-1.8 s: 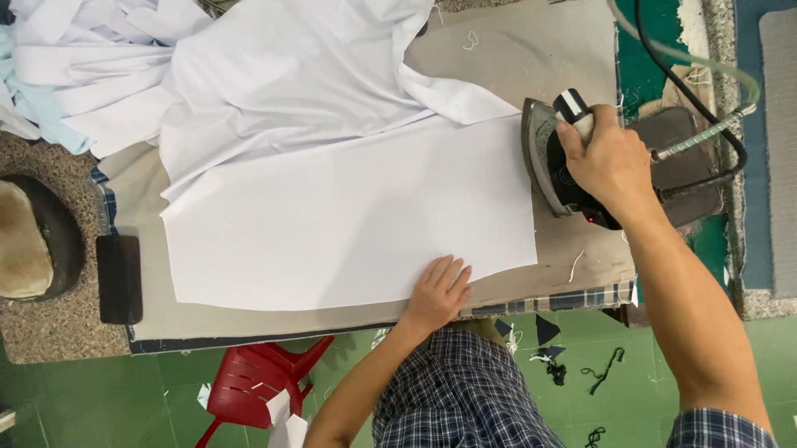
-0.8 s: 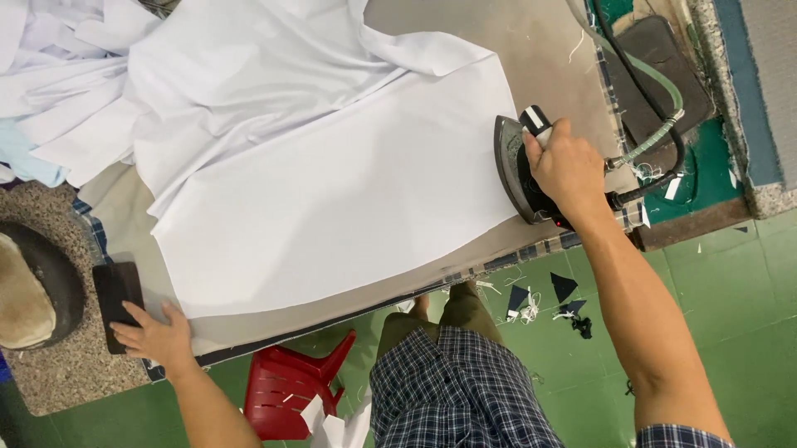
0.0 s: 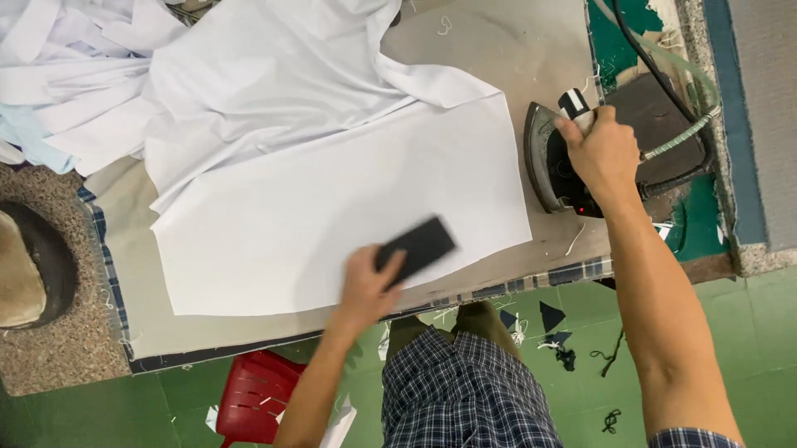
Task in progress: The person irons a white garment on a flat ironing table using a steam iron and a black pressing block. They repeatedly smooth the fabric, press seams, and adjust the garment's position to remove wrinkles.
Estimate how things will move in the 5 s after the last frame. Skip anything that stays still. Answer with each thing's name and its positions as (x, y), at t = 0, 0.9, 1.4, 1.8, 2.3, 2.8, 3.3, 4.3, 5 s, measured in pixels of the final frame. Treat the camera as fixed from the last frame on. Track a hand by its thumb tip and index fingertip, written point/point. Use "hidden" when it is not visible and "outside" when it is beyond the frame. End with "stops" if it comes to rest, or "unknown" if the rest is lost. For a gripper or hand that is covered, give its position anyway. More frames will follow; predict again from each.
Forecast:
steam iron: (573, 162) (573, 153) (396, 226) (412, 273) (581, 150) (568, 116) stops
black pressing block: (411, 251) (371, 212) (266, 266) (309, 293) (491, 246) (284, 259) (115, 322) stops
white shirt panel: (330, 156) (330, 156) (330, 156) (330, 156) (330, 156) (330, 156) (330, 156) (332, 171) (349, 171)
left hand: (396, 281)/(398, 250) (368, 239)/(361, 212) (264, 292)/(246, 264) (309, 323)/(309, 275) (476, 283)/(491, 230) (294, 285)/(270, 257) (153, 322)/(120, 314) (289, 317)/(266, 292) (279, 251)/(255, 226)
right hand: (562, 122)/(597, 122) (564, 133)/(591, 135) (378, 257)/(376, 224) (403, 312)/(394, 286) (557, 133)/(590, 118) (589, 154)/(603, 98) (456, 259)/(474, 227) (458, 284)/(469, 240) (476, 172)/(497, 145)

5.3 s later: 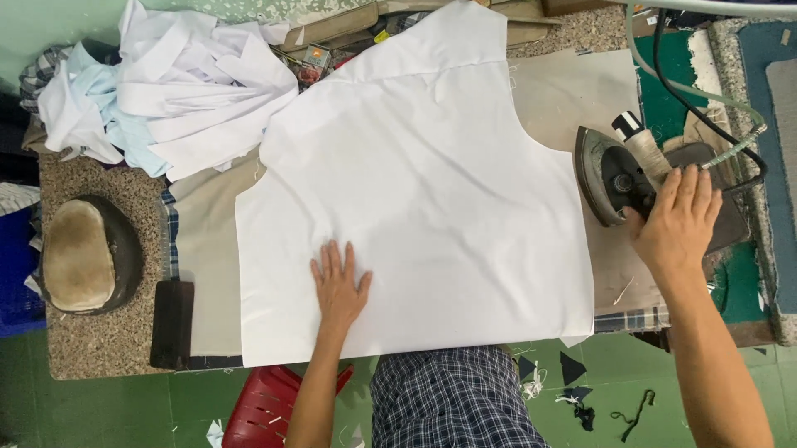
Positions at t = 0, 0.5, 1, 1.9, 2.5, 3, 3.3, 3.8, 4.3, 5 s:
steam iron: (625, 178) (627, 178) (485, 231) (261, 300) (239, 265) (234, 242) (234, 233) (292, 231) (384, 316) (601, 236)
black pressing block: (172, 324) (172, 324) (172, 324) (210, 388) (272, 315) (264, 311) (258, 311) (248, 305) (280, 268) (402, 279)
left hand: (372, 272)/(349, 243) (569, 366)/(583, 333) (286, 334)/(265, 319) (224, 395)/(188, 387) (281, 326)/(262, 303) (272, 327)/(260, 299) (265, 327)/(256, 300) (257, 322)/(238, 300) (291, 282)/(276, 259) (411, 296)/(410, 270)
right hand: (629, 206)/(676, 170) (626, 146)/(650, 133) (460, 231)/(471, 202) (211, 335)/(218, 310) (176, 298)/(185, 277) (167, 271)/(177, 251) (163, 261)/(176, 243) (212, 260)/(222, 232) (327, 322)/(351, 309) (594, 195)/(620, 212)

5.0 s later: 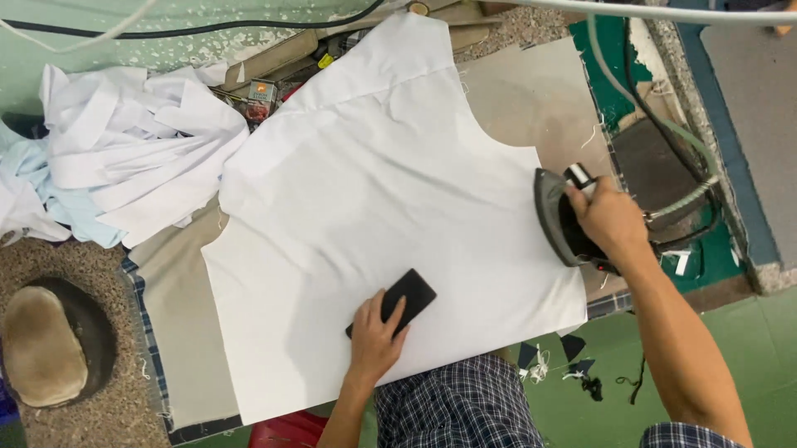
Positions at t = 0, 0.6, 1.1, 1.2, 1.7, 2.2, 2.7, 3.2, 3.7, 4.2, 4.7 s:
steam iron: (580, 220) (608, 168) (606, 165) (606, 165) (606, 165) (606, 165) (606, 165) (606, 165) (560, 200) (326, 338) (246, 338)
black pressing block: (395, 305) (445, 264) (274, 352) (236, 362) (170, 367) (170, 367) (170, 367) (170, 367) (170, 367) (170, 367) (227, 428)
left hand: (407, 321)/(401, 296) (459, 281)/(454, 256) (286, 359)/(259, 353) (254, 366)/(224, 362) (256, 338)/(219, 329) (320, 364)/(281, 352) (406, 329)/(370, 301) (507, 325)/(485, 285) (285, 317)/(254, 305) (180, 350)/(124, 354) (236, 440)/(197, 435)
right hand: (568, 188)/(596, 199) (640, 179)/(645, 152) (374, 343)/(368, 313) (376, 346)/(371, 315) (452, 310)/(460, 278) (461, 330)/(466, 295) (591, 208)/(630, 176) (643, 195)/(647, 154) (536, 194)/(560, 176) (280, 388)/(274, 358) (197, 398)/(189, 369)

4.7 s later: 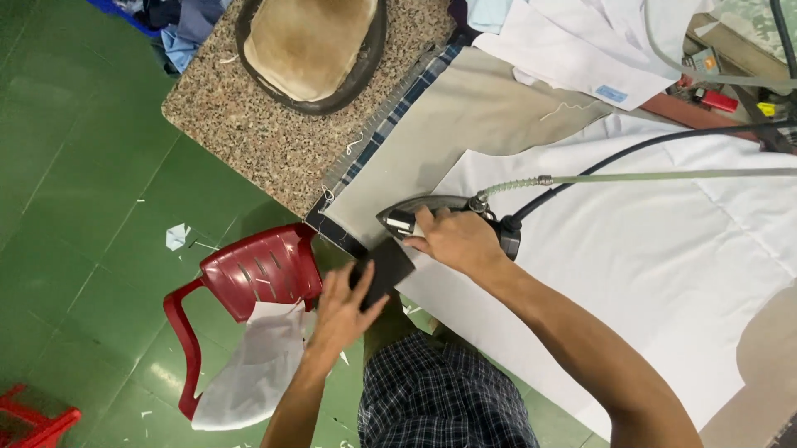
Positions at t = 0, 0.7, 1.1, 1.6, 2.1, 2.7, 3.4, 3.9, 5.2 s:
steam iron: (448, 224) (462, 154) (461, 143) (501, 217) (654, 406) (747, 413) (779, 362) outside outside
black pressing block: (376, 274) (434, 251) (433, 251) (425, 271) (533, 305) (597, 303) (685, 408) (699, 410) (558, 276)
left hand: (384, 295)/(372, 262) (450, 267)/(457, 239) (450, 269)/(455, 242) (438, 290)/(436, 263) (546, 332)/(562, 309) (613, 331)/(628, 309) (705, 444)/(723, 420) (724, 443)/(741, 418) (574, 302)/(589, 279)
right hand: (411, 242)/(424, 210) (425, 165)/(446, 145) (424, 148)/(446, 133) (468, 204)/(493, 197) (652, 388)/(660, 394) outside/(791, 438) (785, 339)/outside outside (779, 389)/(796, 378)

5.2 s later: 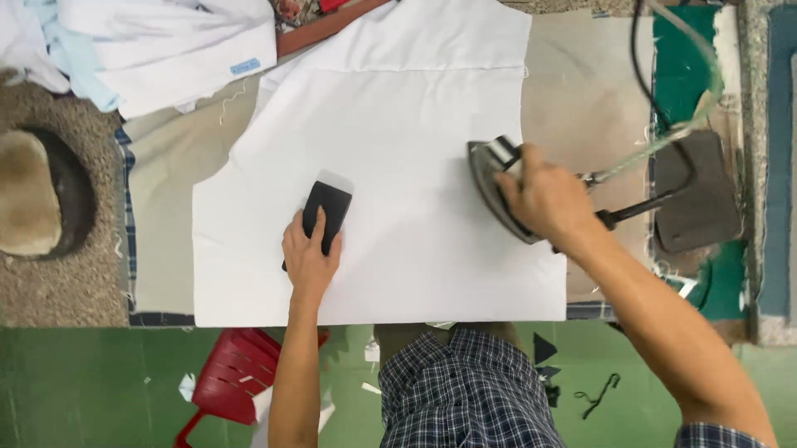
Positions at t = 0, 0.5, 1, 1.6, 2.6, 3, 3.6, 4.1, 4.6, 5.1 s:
steam iron: (521, 189) (407, 272) (560, 275) (574, 245) (609, 143) (616, 137) stops
black pressing block: (319, 223) (286, 218) (435, 271) (503, 288) (534, 224) (314, 249) (176, 244) (134, 247) stops
white shirt panel: (386, 180) (386, 180) (386, 180) (386, 180) (386, 180) (386, 180) (386, 180) (389, 191) (407, 191) (408, 207)
left hand: (339, 233)/(324, 209) (303, 234)/(296, 207) (432, 296)/(457, 275) (497, 308)/(529, 293) (533, 242)/(556, 217) (330, 263)/(313, 236) (192, 254)/(156, 239) (294, 237)/(267, 206) (333, 272)/(311, 238) (328, 231)/(308, 202)
right hand: (498, 182)/(520, 159) (368, 273)/(388, 259) (560, 251)/(590, 264) (582, 215)/(611, 227) (618, 91)/(652, 105) (594, 99)/(619, 87) (331, 291)/(323, 280) (416, 257)/(433, 233) (423, 283)/(436, 253) (427, 263)/(440, 232)

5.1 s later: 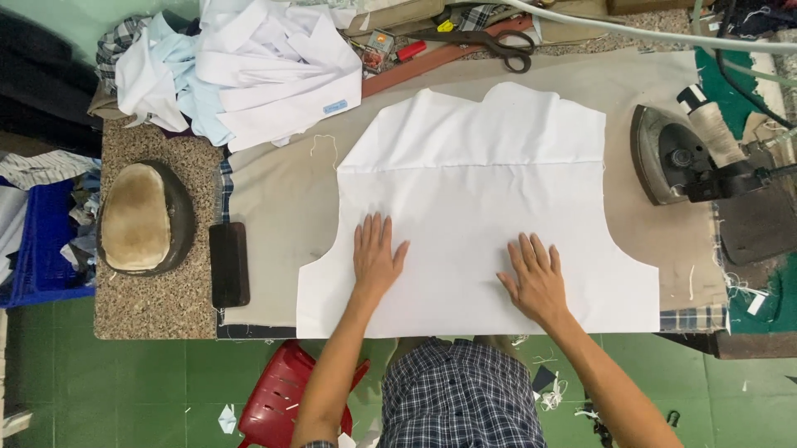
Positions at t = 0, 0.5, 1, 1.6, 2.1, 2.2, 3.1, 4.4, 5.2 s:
steam iron: (682, 156) (682, 156) (682, 156) (678, 154) (486, 240) (441, 263) (316, 268) (281, 263) (266, 264)
black pressing block: (229, 264) (229, 264) (229, 264) (229, 264) (229, 264) (229, 264) (353, 341) (396, 276) (398, 278)
white shirt panel: (476, 224) (473, 224) (456, 211) stops
left hand: (408, 244)/(389, 219) (398, 192)/(375, 169) (543, 246)/(521, 212) (532, 298)/(518, 261) (264, 307)/(232, 310) (257, 293)/(220, 292) (363, 356)/(344, 331) (409, 283)/(396, 260) (410, 283)/(398, 262)
right hand: (499, 274)/(509, 246) (519, 187)/(534, 165) (690, 189)/(744, 149) (680, 121)/(693, 123) (467, 239)/(484, 214) (420, 270)/(431, 241) (287, 299)/(285, 275) (247, 294)/(254, 270) (228, 294)/(236, 269)

